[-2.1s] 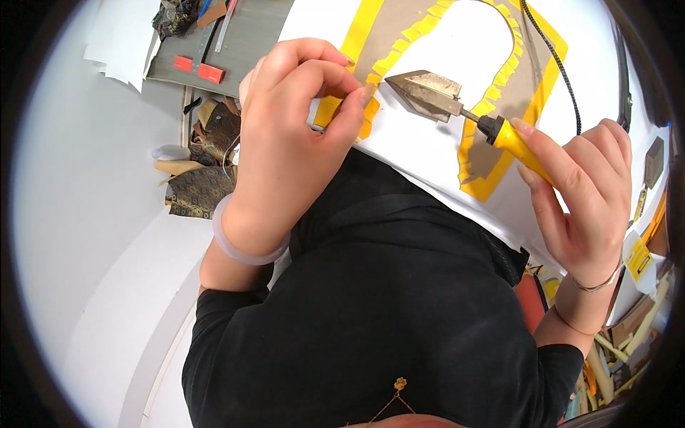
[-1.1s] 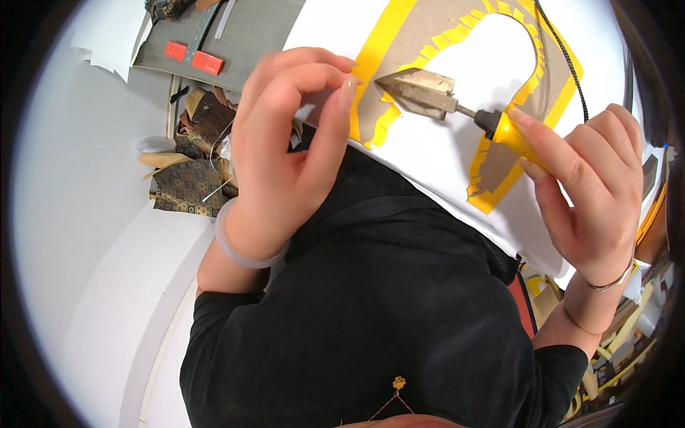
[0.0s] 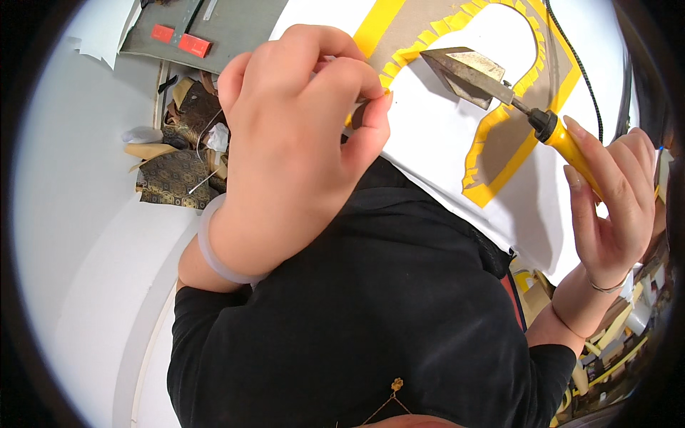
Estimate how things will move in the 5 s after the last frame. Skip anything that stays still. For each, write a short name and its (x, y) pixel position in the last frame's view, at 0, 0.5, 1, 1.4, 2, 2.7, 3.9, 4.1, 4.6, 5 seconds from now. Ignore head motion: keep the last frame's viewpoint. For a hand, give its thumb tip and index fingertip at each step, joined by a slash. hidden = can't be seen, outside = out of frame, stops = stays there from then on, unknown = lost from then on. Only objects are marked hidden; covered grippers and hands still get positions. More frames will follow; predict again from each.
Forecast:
mini iron with yellow handle: (524, 108) (487, 135) (476, 134) (474, 129) (475, 135) (469, 115) (483, 149) (479, 147) (466, 120) (508, 110)
U-shaped tan fabric piece with yellow edging: (412, 27) (405, 34) (403, 37) (400, 34) (402, 37) (398, 34) (407, 44) stops
left hand: (364, 102)/(359, 92) (357, 93)/(355, 92) (355, 95)/(355, 91) (352, 91)/(350, 84) (349, 89)/(346, 84) (331, 101)/(329, 78) (349, 101)/(349, 96) (350, 100)/(349, 97) (353, 116)/(343, 89) (373, 134)/(365, 112)
right hand: (582, 165)/(568, 126) (550, 183)/(536, 142) (541, 181)/(524, 138) (544, 177)/(527, 133) (544, 177)/(526, 138) (547, 156)/(520, 110) (549, 195)/(531, 155) (545, 191)/(525, 150) (549, 165)/(522, 120) (572, 168)/(558, 122)

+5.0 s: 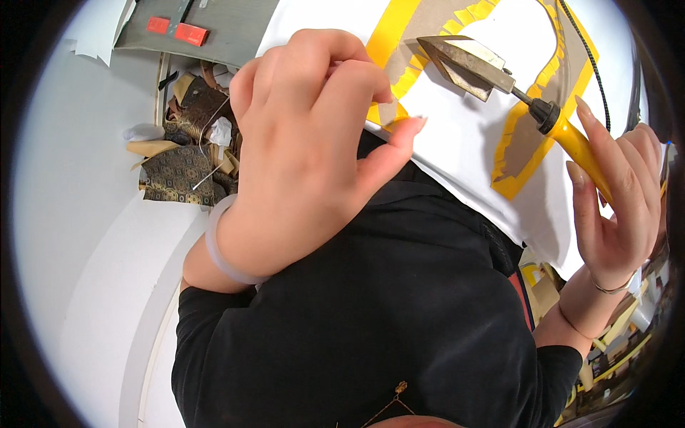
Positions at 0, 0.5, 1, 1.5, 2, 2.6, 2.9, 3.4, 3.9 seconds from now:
mini iron with yellow handle: (524, 98) (515, 127) (495, 147) (480, 127) (521, 126) (511, 139) (523, 135) (512, 146) (522, 139)
U-shaped tan fabric piece with yellow edging: (422, 26) (417, 32) (414, 37) (410, 33) (416, 37) stops
left hand: (384, 122)/(375, 98) (364, 106)/(363, 98) (362, 107)/(360, 102) (363, 116)/(354, 94) (375, 116)/(363, 110) (367, 122)/(359, 109) (370, 123)/(363, 113) (358, 114)/(353, 111) (372, 120)/(367, 112)
right hand: (590, 160)/(577, 112) (580, 182)/(567, 138) (566, 191)/(545, 148) (566, 172)/(536, 130) (587, 179)/(570, 138) (575, 191)/(560, 147) (583, 187)/(567, 146) (574, 199)/(559, 154) (582, 190)/(567, 152)

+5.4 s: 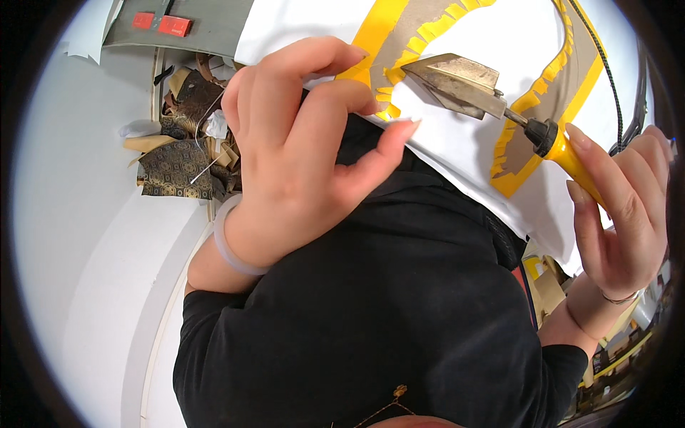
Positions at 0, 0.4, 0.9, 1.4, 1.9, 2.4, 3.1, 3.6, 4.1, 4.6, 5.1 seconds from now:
mini iron with yellow handle: (520, 121) (524, 127) (516, 142) (492, 153) (481, 139) (478, 131) (544, 129) (537, 144) (530, 142) (503, 144) (498, 138)
left hand: (376, 123)/(358, 103) (376, 114)/(368, 101) (361, 103)/(359, 98) (362, 101)/(357, 95) (355, 94)/(351, 88) (330, 95)/(336, 82) (371, 114)/(381, 104) (356, 110)/(373, 110) (373, 92)/(377, 72) (379, 82)/(377, 67) (375, 80)/(376, 66)
right hand: (592, 178)/(575, 133) (594, 183)/(580, 144) (580, 196)/(566, 152) (563, 200)/(545, 162) (558, 190)/(535, 145) (559, 172)/(531, 132) (595, 198)/(589, 162) (588, 209)/(583, 173) (583, 204)/(578, 168) (559, 198)/(552, 160) (556, 194)/(550, 155)

